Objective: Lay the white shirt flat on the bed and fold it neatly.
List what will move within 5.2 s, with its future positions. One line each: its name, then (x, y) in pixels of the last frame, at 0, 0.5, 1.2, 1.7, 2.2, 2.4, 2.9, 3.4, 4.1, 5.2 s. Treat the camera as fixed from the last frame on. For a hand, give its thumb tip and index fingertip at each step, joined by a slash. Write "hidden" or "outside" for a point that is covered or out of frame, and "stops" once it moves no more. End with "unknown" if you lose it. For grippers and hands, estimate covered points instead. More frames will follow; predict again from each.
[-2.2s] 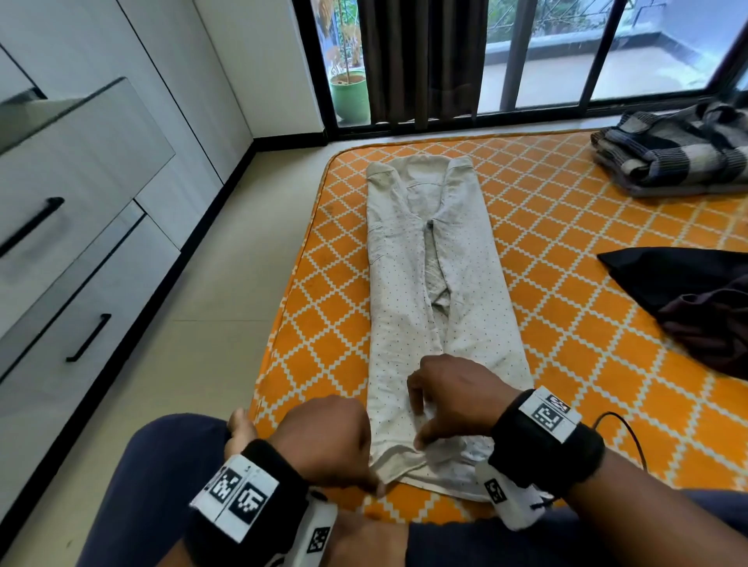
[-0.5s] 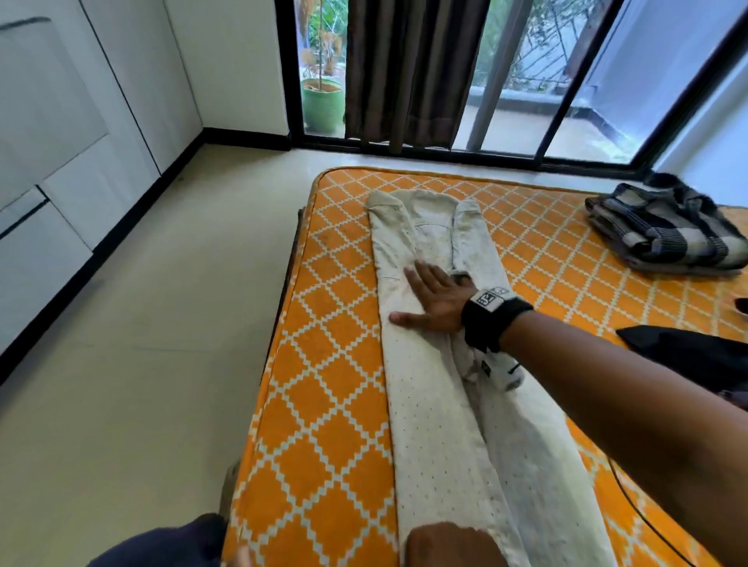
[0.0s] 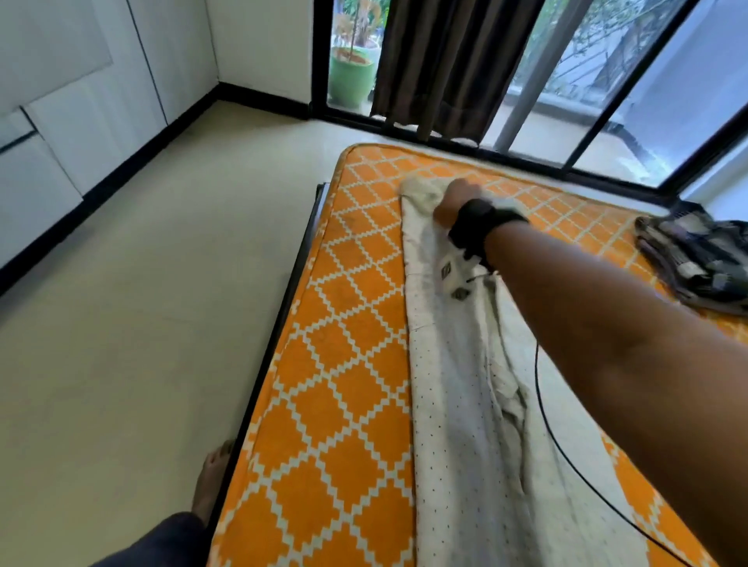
white dotted shirt: hidden hidden hidden (483, 372) (484, 383) (485, 387) (516, 401) (521, 420) (553, 450) (594, 419)

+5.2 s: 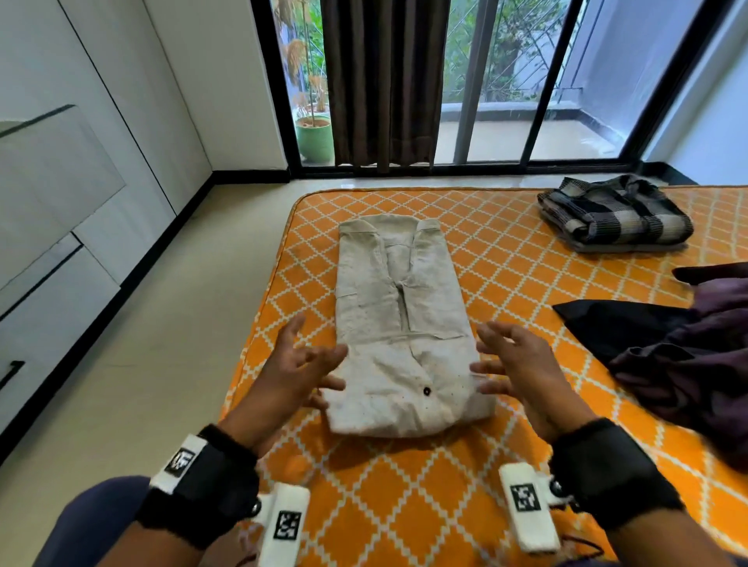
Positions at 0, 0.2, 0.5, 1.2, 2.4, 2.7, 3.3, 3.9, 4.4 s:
white dotted shirt: (404, 327) (404, 332) (401, 334) (403, 326) (405, 335) (405, 337) stops
left hand: (349, 344)/(308, 313) (363, 382)/(329, 391) (359, 405)/(337, 419) (348, 346)/(339, 349) (337, 386)/(330, 340) (348, 386)/(329, 333) (380, 463)/(361, 354) (385, 476)/(364, 356) (388, 463)/(381, 382)
right hand: (476, 324)/(481, 327) (457, 349)/(484, 364) (448, 369)/(486, 383) (468, 343)/(481, 349) (458, 374)/(464, 361) (455, 383)/(479, 345) (418, 404)/(441, 350) (421, 413)/(453, 342) (433, 437)/(412, 378)

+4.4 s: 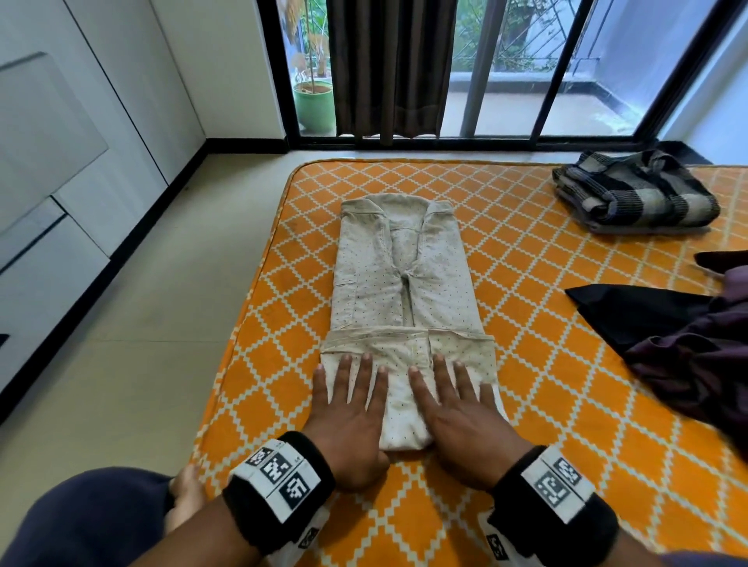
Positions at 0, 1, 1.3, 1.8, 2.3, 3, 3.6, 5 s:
white dotted shirt: (407, 324) (424, 354) (417, 350) (417, 350) (411, 346) (411, 346) (416, 366) (405, 399)
left hand: (388, 453)/(381, 367) (372, 328)/(370, 319) (383, 385)/(364, 347) (356, 392)/(322, 319) (414, 438)/(386, 331) (391, 454)/(400, 350) (365, 426)/(347, 418) (385, 468)/(372, 338)
right hand: (437, 426)/(415, 364) (495, 395)/(477, 365) (474, 348)/(472, 344) (472, 361)/(497, 346) (406, 393)/(432, 332) (434, 471)/(434, 361) (507, 416)/(521, 421) (404, 416)/(438, 338)

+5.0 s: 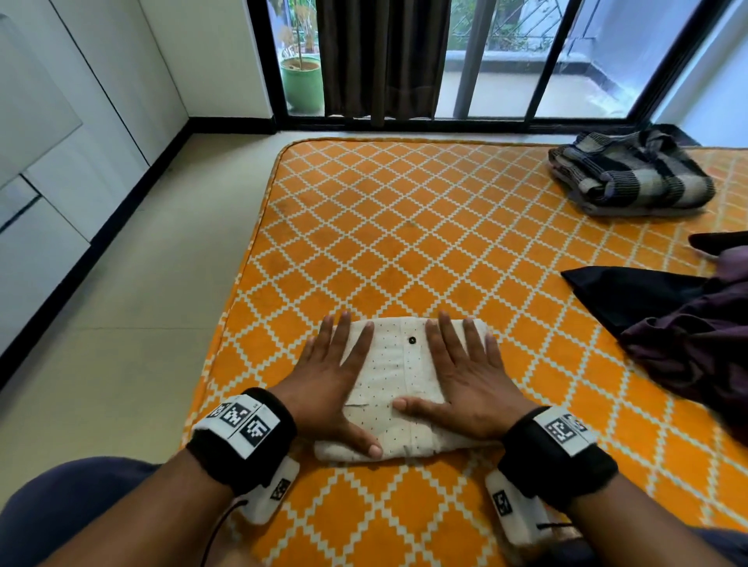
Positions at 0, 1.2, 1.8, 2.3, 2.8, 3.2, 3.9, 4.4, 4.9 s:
white dotted shirt: (401, 383) (434, 345) (415, 366) (410, 361) (411, 361) (441, 370) (445, 366) (409, 360) (409, 360)
left hand: (382, 453)/(367, 322) (424, 303)/(453, 302) (353, 363)/(324, 323) (332, 314)/(316, 315) (313, 311)/(313, 308) (487, 322)/(476, 295) (497, 300)/(491, 290) (395, 385)/(343, 325) (368, 383)/(323, 310)
right hand: (401, 401)/(434, 322) (507, 226)/(431, 280) (455, 315)/(459, 308) (473, 321)/(490, 325) (495, 304)/(493, 327) (482, 398)/(522, 403) (489, 386)/(526, 364) (418, 429)/(448, 310) (429, 376)/(480, 305)

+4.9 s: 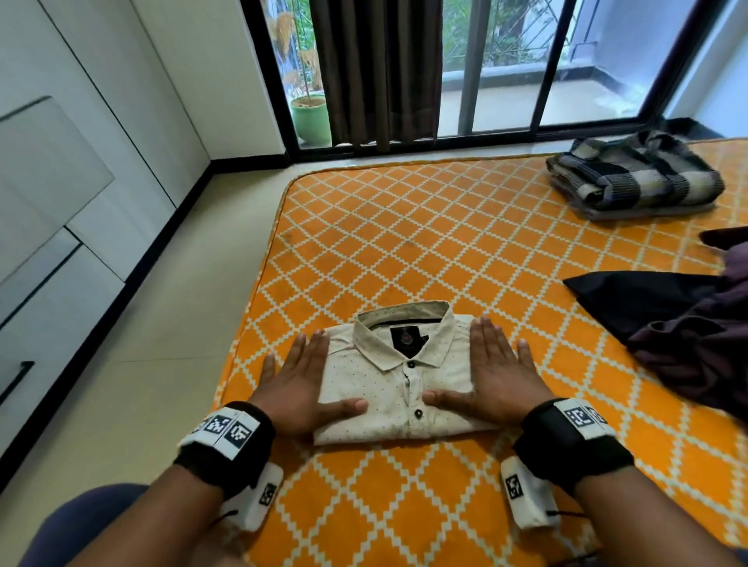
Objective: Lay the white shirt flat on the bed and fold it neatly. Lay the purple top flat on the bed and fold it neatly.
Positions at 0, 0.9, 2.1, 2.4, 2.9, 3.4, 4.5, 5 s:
white dotted shirt: (406, 376) (410, 374) (636, 162) (653, 150) (728, 145) stops
purple top: (707, 336) (707, 336) (707, 336) (707, 336) outside outside (488, 350) (496, 303)
left hand: (366, 402)/(325, 333) (366, 380)/(348, 357) (607, 216)/(612, 169) (606, 223)/(597, 164) outside outside (442, 326)/(437, 321) (477, 123)/(444, 131)
right hand: (425, 392)/(477, 319) (455, 383)/(464, 354) (674, 184)/(695, 165) (706, 170)/(718, 143) outside outside (517, 297)/(504, 283) (543, 270)/(540, 282)

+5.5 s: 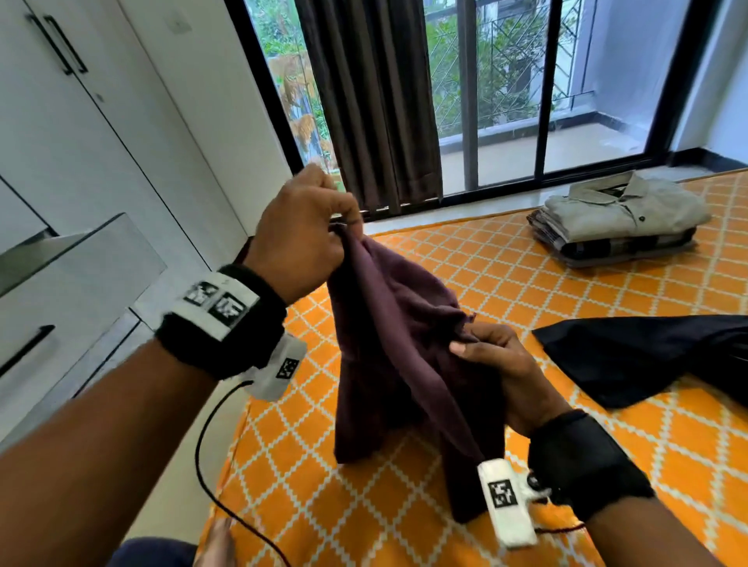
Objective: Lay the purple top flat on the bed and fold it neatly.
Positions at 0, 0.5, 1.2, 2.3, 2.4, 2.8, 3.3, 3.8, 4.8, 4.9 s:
purple top: (409, 357) (429, 408) (459, 376) (299, 345) (311, 350) (223, 265) (340, 442) (390, 342) (407, 345) (411, 361)
left hand: (334, 237)/(364, 234) (437, 316)/(431, 308) (411, 394)/(394, 407) outside outside outside (110, 270)/(103, 282) (336, 367)/(309, 335) (262, 383)/(254, 396) (265, 411)/(254, 429)
right hand: (452, 356)/(440, 360) (443, 356)/(447, 303) (455, 300)/(481, 298) (492, 130)/(611, 16) (557, 95)/outside unknown

